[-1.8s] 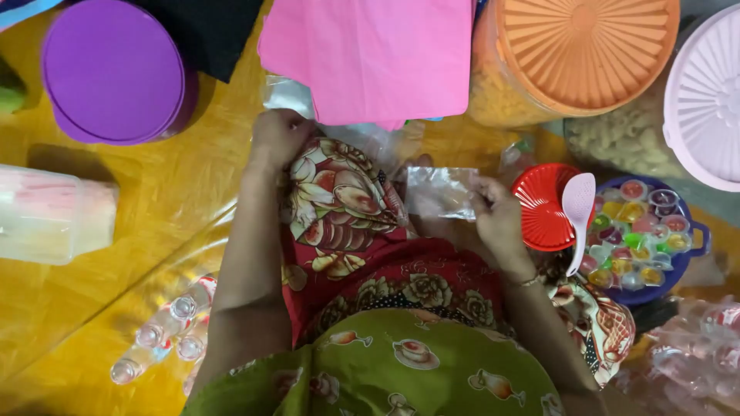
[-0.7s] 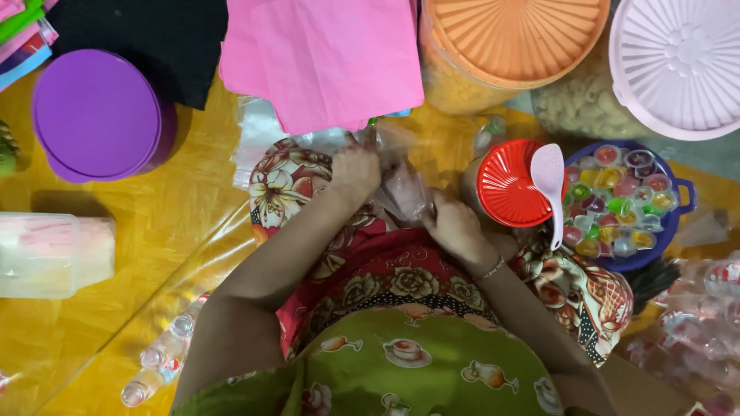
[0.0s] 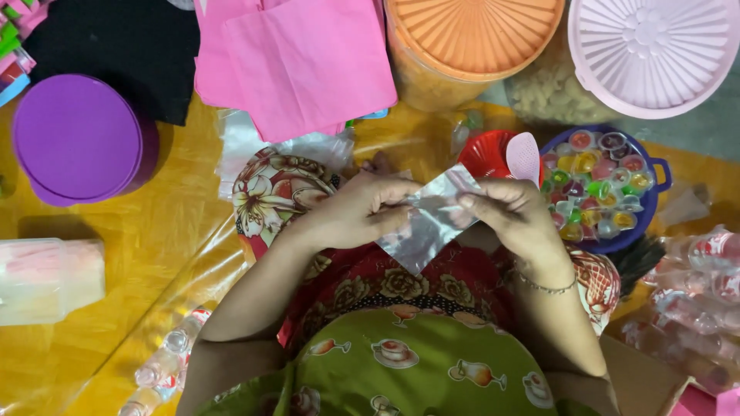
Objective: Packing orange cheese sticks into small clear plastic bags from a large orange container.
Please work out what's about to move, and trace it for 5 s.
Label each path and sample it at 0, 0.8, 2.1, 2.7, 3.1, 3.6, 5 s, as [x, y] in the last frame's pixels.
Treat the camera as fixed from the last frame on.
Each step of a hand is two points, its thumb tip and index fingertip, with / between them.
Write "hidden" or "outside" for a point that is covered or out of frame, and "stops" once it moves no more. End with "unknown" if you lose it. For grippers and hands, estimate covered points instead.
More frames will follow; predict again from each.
small clear plastic bag: [430, 217] [457, 217] [474, 212] [467, 214] [449, 204] [428, 192] [403, 166]
pale pink plastic spoon: [524, 164] [524, 164] [524, 164] [524, 164] [524, 164] [529, 168] [454, 86]
left hand: [410, 213]/[434, 195] [426, 200]/[435, 161] [440, 223]/[447, 189] [417, 212]/[435, 184] [468, 244]/[496, 169] [453, 190]/[450, 153] [423, 161]/[422, 126]
right hand: [457, 201]/[452, 200] [457, 210]/[472, 216] [520, 198]/[523, 196] [499, 224]/[494, 215] [465, 231]/[452, 208] [530, 189]/[552, 184] [469, 98]/[465, 70]

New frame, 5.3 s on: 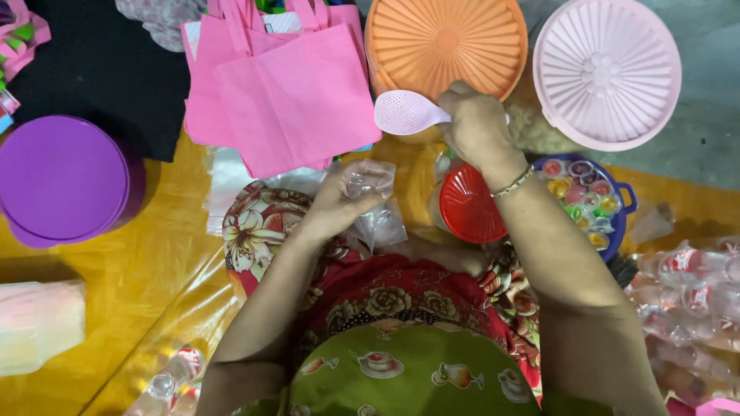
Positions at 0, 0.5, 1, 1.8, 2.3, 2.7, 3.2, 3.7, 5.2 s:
small clear plastic bag: [372, 194] [392, 185] [423, 150] [394, 125] [344, 130] [349, 131] [368, 145] [398, 119] [413, 94]
pale pink plastic spoon: [423, 113] [437, 100] [656, 75] [557, 101] [491, 91] [487, 96] [485, 78] [481, 82] [472, 56]
round orange ribbed lid: [446, 38] [447, 34] [611, 4] [608, 87] stops
left hand: [391, 195]/[386, 166] [410, 191]/[406, 158] [426, 159]/[425, 145] [409, 138]/[389, 103] [366, 105]/[350, 89] [379, 105]/[361, 97] [393, 132]/[378, 120] [420, 125]/[391, 101] [430, 103]/[401, 69]
right hand: [442, 127]/[443, 113] [454, 108]/[453, 97] outside [578, 112]/[578, 105] [487, 90]/[507, 90] [509, 93]/[504, 101] [489, 78]/[495, 85] [484, 81]/[489, 81] [485, 62]/[486, 63]

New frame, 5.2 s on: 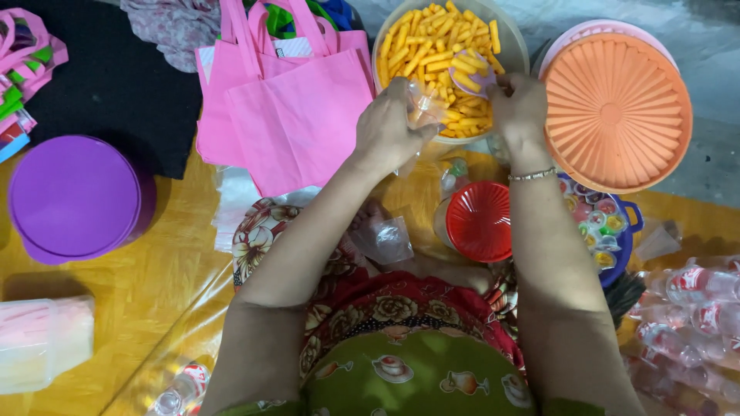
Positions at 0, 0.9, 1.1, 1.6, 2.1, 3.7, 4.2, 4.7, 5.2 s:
small clear plastic bag: [421, 118] [472, 62] [466, 59] [471, 61] [474, 80] [394, 105] [444, 99] [472, 90] [420, 56]
pale pink plastic spoon: [478, 79] [519, 37] [501, 30] [489, 26] [526, 30] [466, 105] [471, 99] [487, 99] [487, 72]
left hand: [438, 127]/[409, 94] [490, 79]/[473, 35] [482, 77]/[460, 46] [499, 73]/[467, 26] [460, 120]/[466, 90] [399, 113]/[384, 97] [443, 109]/[429, 98] [470, 100]/[457, 85] [425, 71]/[409, 5]
right hand: [490, 84]/[492, 85] [539, 38]/[539, 22] [530, 38]/[528, 26] [489, 57]/[493, 39] [523, 63]/[526, 55] [507, 142]/[455, 100] [474, 99]/[484, 110] [484, 98]/[488, 103] [500, 84]/[500, 83]

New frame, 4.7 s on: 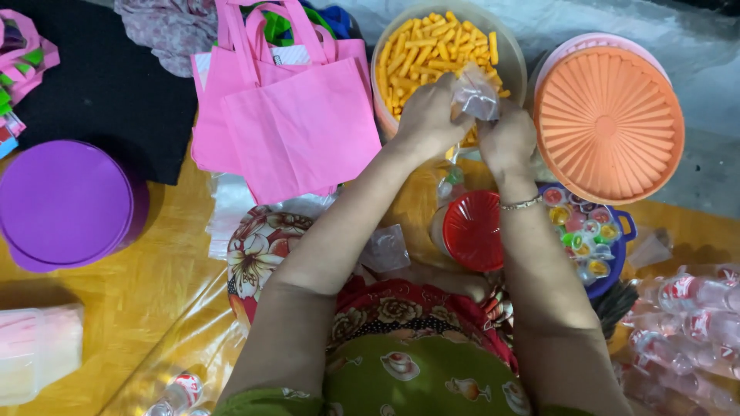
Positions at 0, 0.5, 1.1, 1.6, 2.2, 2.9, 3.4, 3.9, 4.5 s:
small clear plastic bag: [472, 102] [421, 68] [472, 76] [470, 77] [469, 71] [474, 102] [466, 116] [467, 99] [472, 110]
pale pink plastic spoon: [486, 110] [485, 84] [521, 23] [508, 29] [515, 27] [506, 32] [480, 55] [518, 57] [519, 72]
left hand: [469, 112]/[457, 97] [425, 83]/[410, 18] [468, 81]/[464, 51] [477, 81]/[457, 50] [485, 73]/[462, 41] [475, 103]/[483, 87] [481, 112]/[492, 74] [452, 125]/[451, 97] [462, 127]/[459, 93]
right hand: [482, 109]/[486, 114] [498, 96]/[499, 95] [540, 40]/[537, 40] [523, 48]/[535, 41] [477, 55]/[505, 43] [503, 64]/[502, 63] [503, 83]/[474, 64] [508, 84]/[509, 83] [501, 94]/[515, 104]

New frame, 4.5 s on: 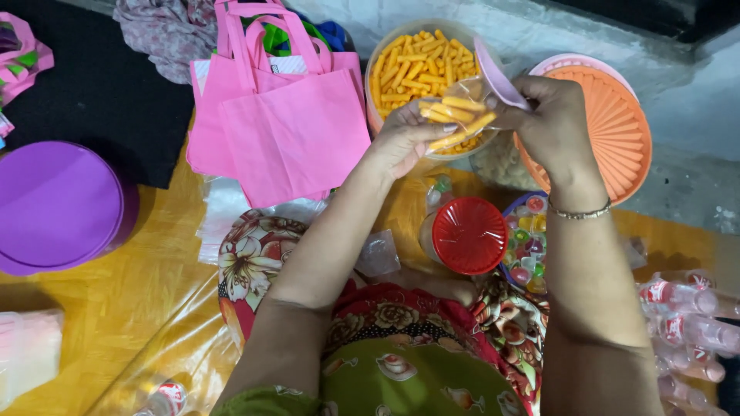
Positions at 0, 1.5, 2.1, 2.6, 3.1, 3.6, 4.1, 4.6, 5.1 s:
small clear plastic bag: [459, 116] [438, 131] [437, 132] [440, 133] [427, 130] [437, 145] [448, 142] [422, 141] [350, 132]
pale pink plastic spoon: [502, 81] [479, 106] [493, 98] [477, 110] [460, 121] [457, 133] [485, 126] [440, 138] [481, 124]
left hand: [450, 132]/[447, 100] [449, 133]/[457, 116] [439, 137]/[449, 124] [434, 134]/[438, 119] [432, 113]/[431, 106] [446, 141]/[448, 124] [433, 130]/[433, 112] [439, 175]/[434, 114] [373, 155]/[351, 117]
right hand: [486, 101]/[499, 110] [486, 125]/[482, 110] [488, 123]/[489, 109] [483, 134]/[480, 120] [475, 138]/[470, 117] [461, 131]/[464, 119] [485, 139]/[484, 130] [433, 140]/[441, 126] [488, 120]/[496, 117]

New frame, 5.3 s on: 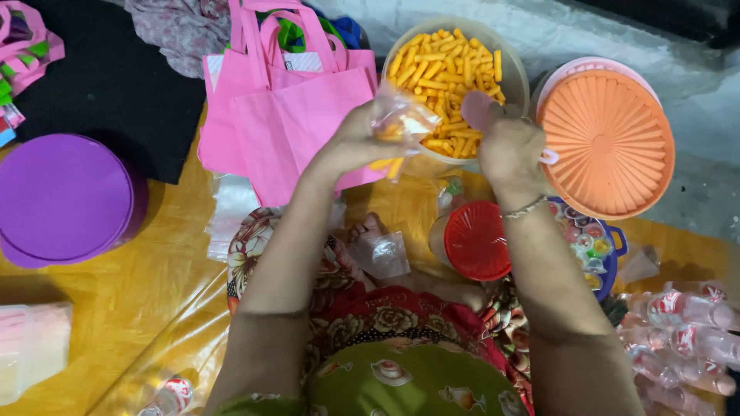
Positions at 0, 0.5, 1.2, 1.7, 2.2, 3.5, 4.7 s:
small clear plastic bag: [400, 129] [446, 118] [441, 98] [437, 101] [458, 108] [456, 105] [469, 107]
pale pink plastic spoon: [484, 114] [472, 123] [481, 114] [470, 121] [478, 123] [527, 67] [509, 57]
left hand: [416, 155]/[408, 110] [465, 146]/[453, 125] [454, 121]/[446, 78] [447, 128]/[437, 107] [479, 139]/[459, 115] [473, 111]/[472, 99] [495, 66]/[486, 74]
right hand: [501, 129]/[495, 124] [473, 128]/[479, 127] [495, 124]/[494, 114] [490, 134]/[489, 129] [480, 125]/[484, 122] [544, 76]/[542, 62] [535, 70]/[529, 42]

